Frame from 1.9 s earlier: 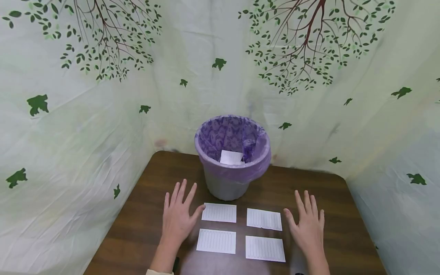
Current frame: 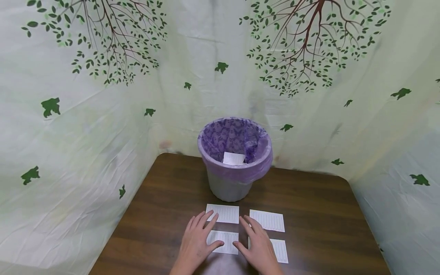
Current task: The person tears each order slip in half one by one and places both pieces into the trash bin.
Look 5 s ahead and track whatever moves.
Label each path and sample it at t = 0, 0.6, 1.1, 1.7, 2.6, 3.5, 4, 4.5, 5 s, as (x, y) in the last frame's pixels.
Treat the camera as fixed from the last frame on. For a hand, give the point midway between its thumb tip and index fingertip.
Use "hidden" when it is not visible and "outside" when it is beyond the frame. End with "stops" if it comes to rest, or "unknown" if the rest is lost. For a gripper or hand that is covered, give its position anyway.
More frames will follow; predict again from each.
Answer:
white lined order slip: (223, 242) (224, 241) (223, 242) (222, 242) (222, 241) (223, 243) (224, 243) (234, 244) (239, 245)
left hand: (215, 228) (213, 235) (214, 236) (214, 238) (216, 239) (216, 242) (222, 240) (225, 231) (232, 230)
right hand: (230, 229) (224, 234) (222, 236) (219, 239) (217, 238) (218, 239) (220, 237) (227, 230) (233, 230)

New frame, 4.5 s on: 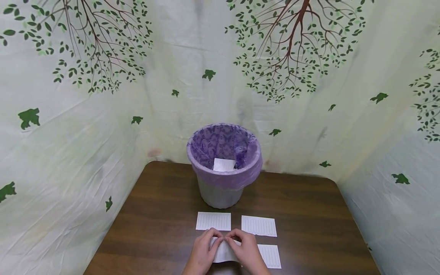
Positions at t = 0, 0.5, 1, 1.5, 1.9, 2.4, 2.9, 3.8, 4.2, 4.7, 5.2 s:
white lined order slip: (225, 251) (230, 252) (235, 256) (236, 256) (237, 254) (241, 253) (244, 249) (247, 245) (248, 243) (255, 244) (255, 238)
half of a white order slip: hidden hidden hidden hidden hidden hidden hidden hidden hidden (224, 259) (218, 248)
left hand: (217, 238) (223, 237) (225, 238) (226, 239) (227, 239) (228, 241) (230, 245) (231, 251) (228, 252) (225, 251) (222, 242)
right hand: (218, 237) (224, 237) (227, 239) (227, 239) (229, 238) (230, 237) (235, 233) (245, 228) (247, 227) stops

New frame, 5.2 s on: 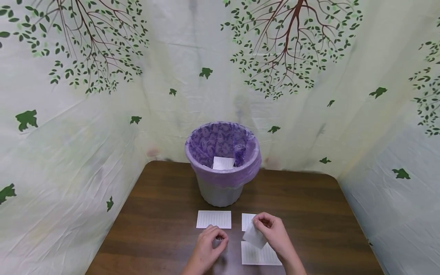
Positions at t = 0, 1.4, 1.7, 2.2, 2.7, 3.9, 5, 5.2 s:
white lined order slip: (254, 235) (244, 188) (242, 177) (240, 161) (236, 153) (235, 151) hidden hidden
half of a white order slip: (217, 246) (214, 184) (211, 173) (211, 158) (212, 152) hidden hidden hidden
left hand: (221, 239) (212, 176) (208, 166) (208, 151) (210, 144) (211, 150) (215, 169) (221, 181)
right hand: (246, 221) (237, 176) (234, 165) (232, 149) (230, 139) (229, 141) (240, 162) (246, 174)

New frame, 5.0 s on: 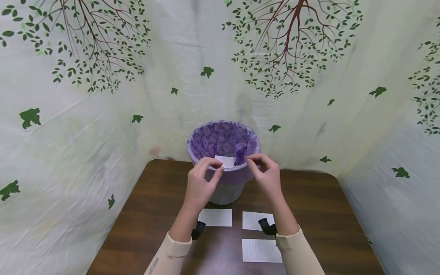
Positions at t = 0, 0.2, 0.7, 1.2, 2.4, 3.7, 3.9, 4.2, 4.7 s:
left hand: (217, 167) (222, 179) (225, 195) (232, 206) (233, 226) (252, 244) stops
right hand: (241, 160) (247, 173) (258, 194) (262, 205) (262, 234) (261, 243) stops

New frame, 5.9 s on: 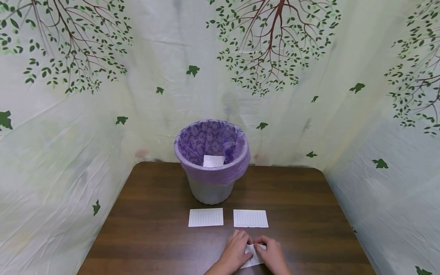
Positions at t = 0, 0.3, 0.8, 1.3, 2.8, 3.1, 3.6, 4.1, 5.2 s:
white lined order slip: (253, 255) (252, 255) (247, 250) (246, 243) (246, 239) (248, 239) (250, 237) (251, 233) (251, 230)
left hand: (245, 249) (245, 244) (240, 237) (238, 231) (236, 228) (236, 229) (237, 232) (238, 235) (239, 241)
right hand: (247, 243) (247, 244) (241, 242) (240, 233) (237, 227) (237, 224) (238, 221) (240, 218) (242, 213)

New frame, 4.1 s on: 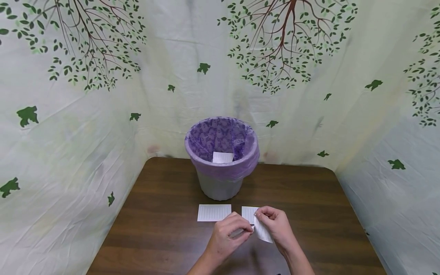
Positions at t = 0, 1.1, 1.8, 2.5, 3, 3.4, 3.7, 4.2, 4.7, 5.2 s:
white lined order slip: (259, 230) (260, 226) (266, 224) (265, 217) (265, 209) (263, 201) (261, 192) (255, 175) (248, 157) (241, 147)
half of a white order slip: hidden hidden (245, 236) (236, 228) (225, 215) (215, 211) (212, 197) (213, 178) (212, 159) (213, 148)
left hand: (246, 231) (247, 237) (247, 237) (239, 227) (226, 213) (219, 204) (213, 191) (210, 168) (208, 146) (207, 135)
right hand: (248, 214) (251, 210) (254, 209) (254, 204) (254, 195) (251, 188) (250, 178) (245, 162) (238, 144) (232, 134)

